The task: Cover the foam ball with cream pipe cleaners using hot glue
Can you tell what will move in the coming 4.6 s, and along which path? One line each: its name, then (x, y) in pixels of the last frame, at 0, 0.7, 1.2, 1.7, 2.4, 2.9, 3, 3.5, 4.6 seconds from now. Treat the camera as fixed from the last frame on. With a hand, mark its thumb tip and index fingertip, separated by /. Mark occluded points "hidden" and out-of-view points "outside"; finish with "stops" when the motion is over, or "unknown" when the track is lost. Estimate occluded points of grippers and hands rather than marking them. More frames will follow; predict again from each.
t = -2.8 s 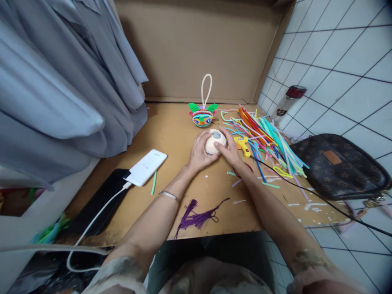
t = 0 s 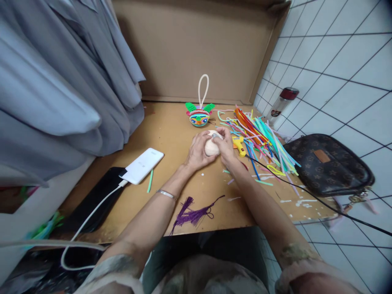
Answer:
cream-wrapped foam ball: (212, 145) (213, 144) (212, 143) (206, 139) (209, 140) stops
yellow hot glue gun: (239, 145) (239, 145) (239, 145) (233, 141) (229, 127) stops
left hand: (216, 154)/(212, 138) (216, 155)/(212, 136) (217, 155)/(210, 136) (212, 149)/(199, 132) (214, 151)/(203, 132) stops
right hand: (213, 140)/(218, 131) (215, 137)/(219, 132) (211, 137)/(216, 132) (229, 145)/(241, 144) (228, 136)/(234, 131) stops

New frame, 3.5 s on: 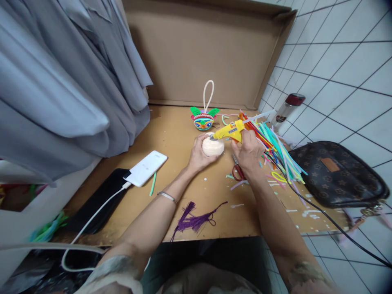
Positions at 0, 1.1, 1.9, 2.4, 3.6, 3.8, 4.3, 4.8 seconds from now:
yellow hot glue gun: (231, 131) (232, 131) (235, 134) (244, 138) (243, 145) (249, 146) stops
bunch of colorful pipe cleaners: (271, 145) (271, 145) (271, 145) (271, 145) (271, 145) (271, 145) (271, 145) (261, 142)
right hand: (234, 140)/(236, 136) (235, 140)/(237, 135) (234, 142)/(237, 144) (241, 143)/(247, 144) (240, 145)/(244, 145) (234, 142)/(232, 137) (249, 141)/(243, 137) (278, 151)/(279, 150)

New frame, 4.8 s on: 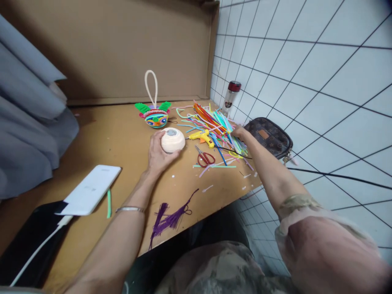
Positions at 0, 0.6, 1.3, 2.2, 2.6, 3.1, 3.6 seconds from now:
bunch of colorful pipe cleaners: (216, 127) (231, 112) (214, 124) (219, 121) (214, 122) (223, 118) (222, 122)
right hand: (232, 132)/(232, 130) (243, 114)/(241, 111) (224, 124)/(220, 121) (232, 114)/(231, 115) (221, 127)/(223, 123) (231, 120)/(232, 114) (230, 121)/(230, 119)

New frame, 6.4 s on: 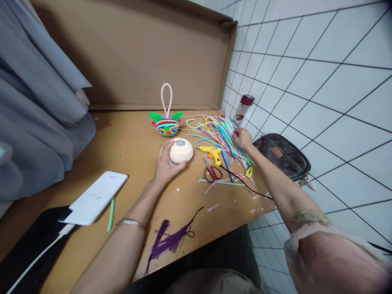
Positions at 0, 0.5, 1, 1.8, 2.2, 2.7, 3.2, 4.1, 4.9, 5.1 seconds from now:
bunch of colorful pipe cleaners: (225, 137) (233, 133) (233, 131) (233, 129) (232, 126) (233, 125) (233, 128) (232, 136) stops
cream pipe cleaner: hidden hidden hidden hidden hidden hidden hidden (230, 107) (221, 158) (222, 157)

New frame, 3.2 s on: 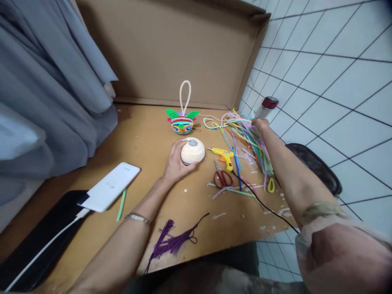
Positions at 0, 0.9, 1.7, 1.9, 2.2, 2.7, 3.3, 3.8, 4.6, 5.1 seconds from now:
bunch of colorful pipe cleaners: (250, 133) (251, 144) stops
cream pipe cleaner: hidden (249, 111) (234, 166) (234, 165) (230, 171) (229, 166) (226, 171) (221, 174) (226, 164) (225, 163)
left hand: (195, 162)/(187, 143) (194, 164)/(189, 143) (196, 165)/(192, 145) (198, 167)/(193, 146) (200, 167)/(193, 147) (199, 167)/(194, 146) stops

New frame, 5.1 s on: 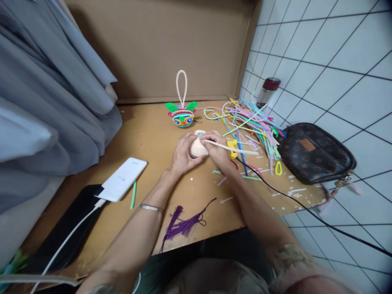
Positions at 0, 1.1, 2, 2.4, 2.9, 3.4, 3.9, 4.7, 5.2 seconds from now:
yellow hot glue gun: (232, 147) (232, 147) (232, 147) (232, 147) (222, 141) (226, 138) (217, 123) (212, 126) (212, 126)
cream pipe cleaner: (229, 149) (215, 164) (201, 170) (198, 172) (186, 163) (184, 166) (184, 168) (187, 171) (188, 173)
left hand: (205, 155)/(198, 138) (205, 153)/(198, 136) (202, 156)/(195, 137) (204, 159)/(193, 137) (200, 155)/(187, 136) (200, 157)/(187, 136) (200, 158)/(190, 136) stops
right hand: (201, 141)/(199, 141) (196, 144)/(196, 138) (202, 146)/(198, 137) (198, 144)/(196, 141) (219, 144)/(231, 143) (225, 141)/(233, 142) (219, 133)/(224, 125) (216, 135)/(220, 127) (217, 135)/(219, 127)

